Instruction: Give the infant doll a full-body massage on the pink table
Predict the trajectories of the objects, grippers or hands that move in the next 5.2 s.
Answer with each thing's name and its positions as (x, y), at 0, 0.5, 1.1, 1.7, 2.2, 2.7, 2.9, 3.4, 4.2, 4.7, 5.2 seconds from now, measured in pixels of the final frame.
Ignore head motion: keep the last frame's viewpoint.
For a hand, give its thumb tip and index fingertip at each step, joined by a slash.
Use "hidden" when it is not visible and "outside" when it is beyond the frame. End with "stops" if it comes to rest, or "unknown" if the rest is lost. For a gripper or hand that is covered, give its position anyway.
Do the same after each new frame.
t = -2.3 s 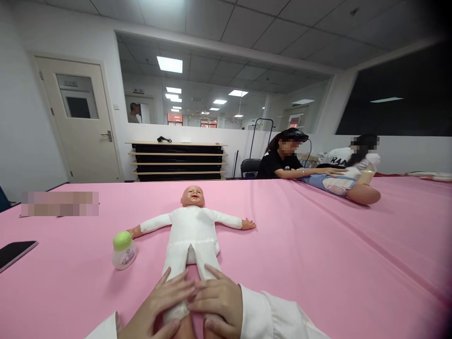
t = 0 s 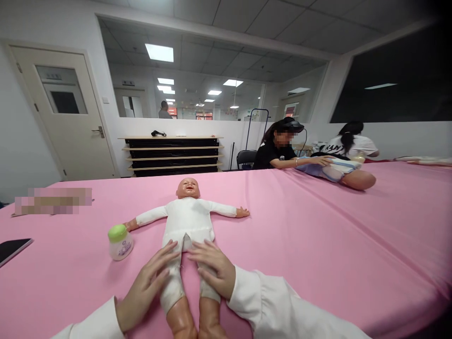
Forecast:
left hand: (170, 272)/(180, 259) (174, 278)/(184, 261) (175, 278)/(186, 264) (174, 278)/(182, 285) (176, 285)/(187, 260) (163, 243)/(171, 243) (175, 212)/(174, 201) (162, 210)/(155, 204) (166, 209)/(163, 201) (161, 213)/(157, 207) (168, 213)/(170, 205)
right hand: (197, 271)/(186, 261) (199, 284)/(186, 281) (205, 295)/(188, 279) (202, 300)/(188, 298) (197, 286)/(187, 276) (205, 242)/(195, 244) (192, 214)/(189, 202) (216, 206)/(222, 200) (208, 209)/(207, 199) (216, 208)/(222, 203) (206, 213)/(204, 204)

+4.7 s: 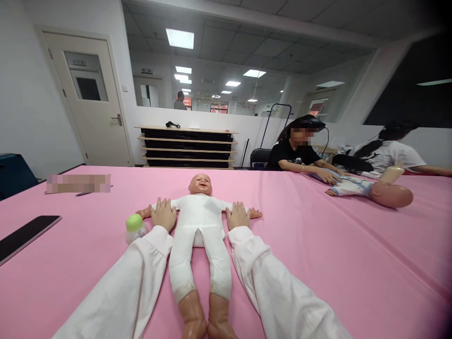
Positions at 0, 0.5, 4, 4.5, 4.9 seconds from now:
left hand: (173, 206)/(170, 199) (180, 207)/(183, 199) (176, 213)/(181, 203) (172, 227)/(181, 216) (180, 201)/(175, 190)
right hand: (228, 207)/(234, 202) (218, 211)/(216, 202) unknown

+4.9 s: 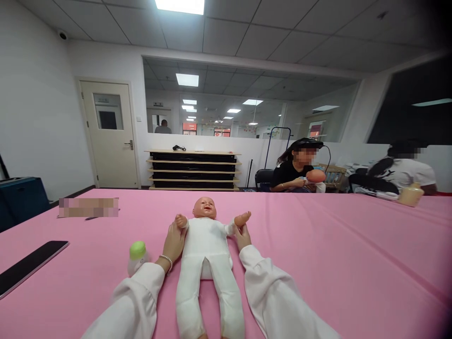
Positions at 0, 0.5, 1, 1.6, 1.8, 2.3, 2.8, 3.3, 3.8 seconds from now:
left hand: (184, 226)/(179, 214) (186, 216)/(184, 210) (185, 216)/(184, 210) (179, 241)/(186, 229) (178, 251)/(189, 238) (183, 235)/(172, 217) (184, 217)/(179, 210) (184, 218)/(183, 217) (183, 216)/(179, 210)
right hand: (231, 219)/(232, 213) (226, 213)/(224, 207) unknown

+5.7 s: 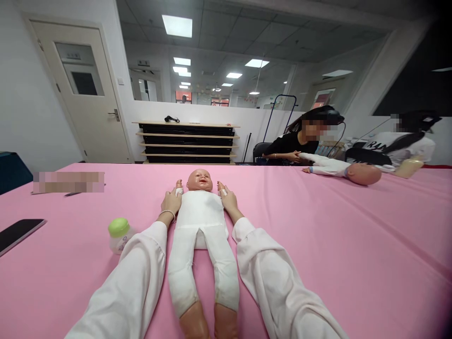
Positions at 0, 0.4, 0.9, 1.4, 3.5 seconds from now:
left hand: (179, 192)/(178, 189) (177, 196)/(169, 185) (170, 220)/(176, 212) (171, 220)/(176, 209) (164, 195)/(142, 187)
right hand: (221, 188)/(221, 184) (221, 194)/(232, 182) unknown

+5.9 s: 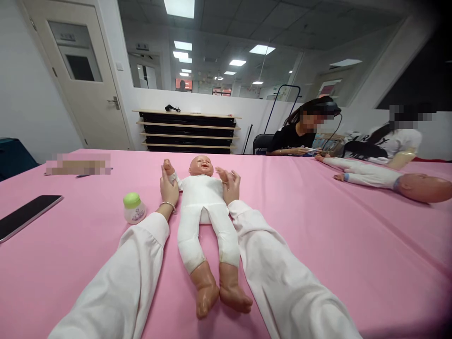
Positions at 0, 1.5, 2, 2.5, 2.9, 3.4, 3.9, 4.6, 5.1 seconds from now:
left hand: (175, 180)/(162, 165) (154, 183)/(147, 182) (154, 184)/(148, 181) (182, 170)/(178, 164) (184, 180)/(182, 167) unknown

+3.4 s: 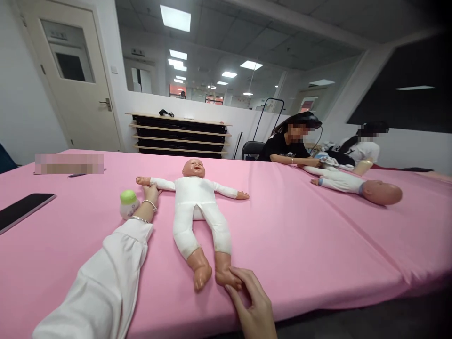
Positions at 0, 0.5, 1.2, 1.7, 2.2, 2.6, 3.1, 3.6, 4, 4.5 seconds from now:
right hand: (230, 281)/(228, 269) (240, 247)/(237, 236) (232, 217)/(232, 209) (224, 281)/(221, 272) (235, 252)/(235, 246) (226, 181)/(226, 177) (215, 190)/(212, 187) unknown

